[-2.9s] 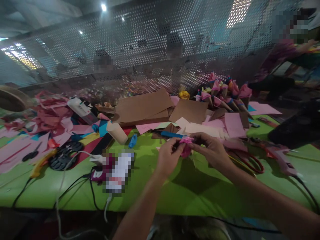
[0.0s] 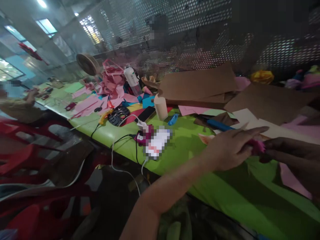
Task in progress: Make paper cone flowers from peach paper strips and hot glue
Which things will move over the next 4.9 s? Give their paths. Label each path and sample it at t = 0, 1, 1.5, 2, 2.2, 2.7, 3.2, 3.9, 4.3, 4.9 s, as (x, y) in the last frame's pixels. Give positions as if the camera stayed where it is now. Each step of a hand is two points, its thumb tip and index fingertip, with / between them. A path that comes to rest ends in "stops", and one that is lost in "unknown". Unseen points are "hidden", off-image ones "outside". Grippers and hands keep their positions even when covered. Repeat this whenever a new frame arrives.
pink crumpled wrapper: (257, 147) (254, 141) (255, 140) (253, 143) (251, 144) hidden hidden hidden hidden (253, 146)
left hand: (247, 148)/(269, 130) (254, 145)/(253, 136) (252, 142)/(249, 144) (244, 145)/(242, 151) (245, 146)/(240, 152) (242, 146)/(238, 153) (242, 147)/(241, 153) (241, 146)/(241, 152) (243, 145)/(239, 153) (246, 143)/(239, 150)
right hand: (258, 148)/(256, 148) (265, 140)/(259, 143) (268, 142)/(266, 137) (258, 145)/(254, 139) (257, 145)/(252, 140) (255, 143)/(250, 143) (256, 142)/(250, 144) (255, 142)/(251, 145) (255, 142)/(252, 144) (261, 139)/(253, 139)

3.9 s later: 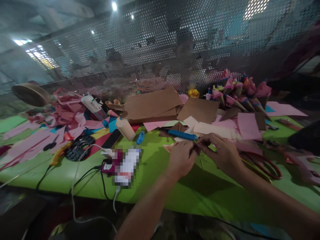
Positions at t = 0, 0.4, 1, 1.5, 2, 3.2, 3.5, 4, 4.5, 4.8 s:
pink crumpled wrapper: hidden hidden (198, 147) (174, 132) (159, 137) stops
left hand: (194, 149)/(196, 154) (195, 148)/(194, 155) (196, 146)/(194, 153) (175, 133)/(177, 133) (183, 133)/(184, 126) (165, 147)/(182, 136) (160, 147)/(177, 136) (157, 147)/(175, 135) (152, 145)/(169, 132) (154, 144)/(170, 133)
right hand: (199, 144)/(198, 147) (198, 144)/(198, 145) (198, 142)/(197, 142) (207, 135)/(206, 133) (198, 142)/(202, 140) (179, 197)/(171, 163) (173, 209)/(166, 168) (177, 190)/(169, 162) (176, 194)/(168, 165) (180, 178)/(172, 161)

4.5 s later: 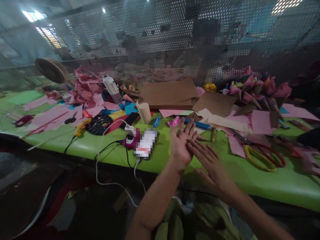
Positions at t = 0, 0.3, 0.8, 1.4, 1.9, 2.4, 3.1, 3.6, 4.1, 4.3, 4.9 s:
peach paper flower in brown cone: (201, 138) (201, 138) (201, 138) (199, 128) (204, 117) (209, 121) (214, 123) (213, 123) (212, 123) stops
left hand: (172, 125)/(189, 116) (173, 125)/(189, 117) (178, 125)/(178, 121) (194, 134)/(185, 127) (201, 126)/(195, 122) (209, 136)/(205, 123) (217, 137)/(211, 126) (216, 137)/(211, 126) (215, 136)/(211, 125) stops
right hand: (192, 164)/(188, 141) (196, 154)/(190, 139) (205, 132)/(205, 132) (197, 137)/(198, 138) (206, 131)/(204, 133) (220, 113)/(219, 112) (217, 116)/(214, 117) stops

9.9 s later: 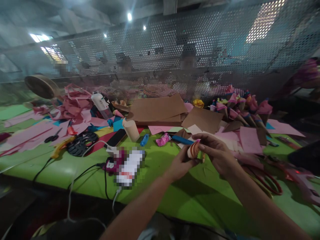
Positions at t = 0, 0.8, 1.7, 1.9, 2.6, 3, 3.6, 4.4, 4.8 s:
blue crumpled wrapper: (144, 140) (144, 140) (144, 140) (144, 140) (144, 140) (147, 135) (186, 138) (188, 141) (186, 142)
peach paper flower in brown cone: (193, 151) (192, 149) (185, 151) (186, 157) (181, 171) stops
left hand: (203, 161)/(199, 147) (201, 159)/(197, 145) (188, 156)/(180, 150) (185, 159)/(178, 154) (167, 149)/(163, 151) (146, 144)/(145, 139) (184, 143)/(182, 138) (191, 145)/(186, 141) (193, 145)/(186, 143)
right hand: (198, 145)/(196, 139) (200, 140)/(198, 139) (206, 133)/(205, 137) (207, 132)/(204, 136) (208, 135)/(206, 137) (207, 134)/(206, 138) (197, 140)/(193, 134) (194, 141)/(196, 142) (193, 144)/(192, 147)

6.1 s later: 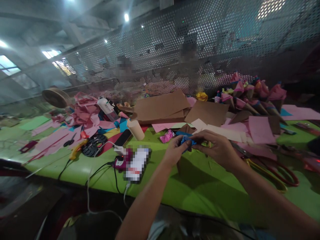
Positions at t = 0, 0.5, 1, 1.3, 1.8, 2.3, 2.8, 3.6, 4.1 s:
blue crumpled wrapper: (186, 141) (187, 141) (186, 139) (185, 140) (183, 139) (155, 129) (149, 141) stops
left hand: (193, 141)/(190, 143) (193, 140)/(191, 142) (195, 139)/(190, 142) (196, 141)/(189, 142) (192, 140)/(187, 141) (157, 132)/(157, 125) (166, 128)/(161, 119) (163, 144)/(181, 132) (175, 157)/(185, 141)
right hand: (192, 144)/(189, 141) (192, 142)/(194, 142) (195, 142)/(194, 142) (195, 143)/(196, 143) (196, 139)/(196, 135) (199, 134)/(199, 131) (198, 133)/(195, 133) (177, 190)/(177, 158) (178, 187)/(178, 154)

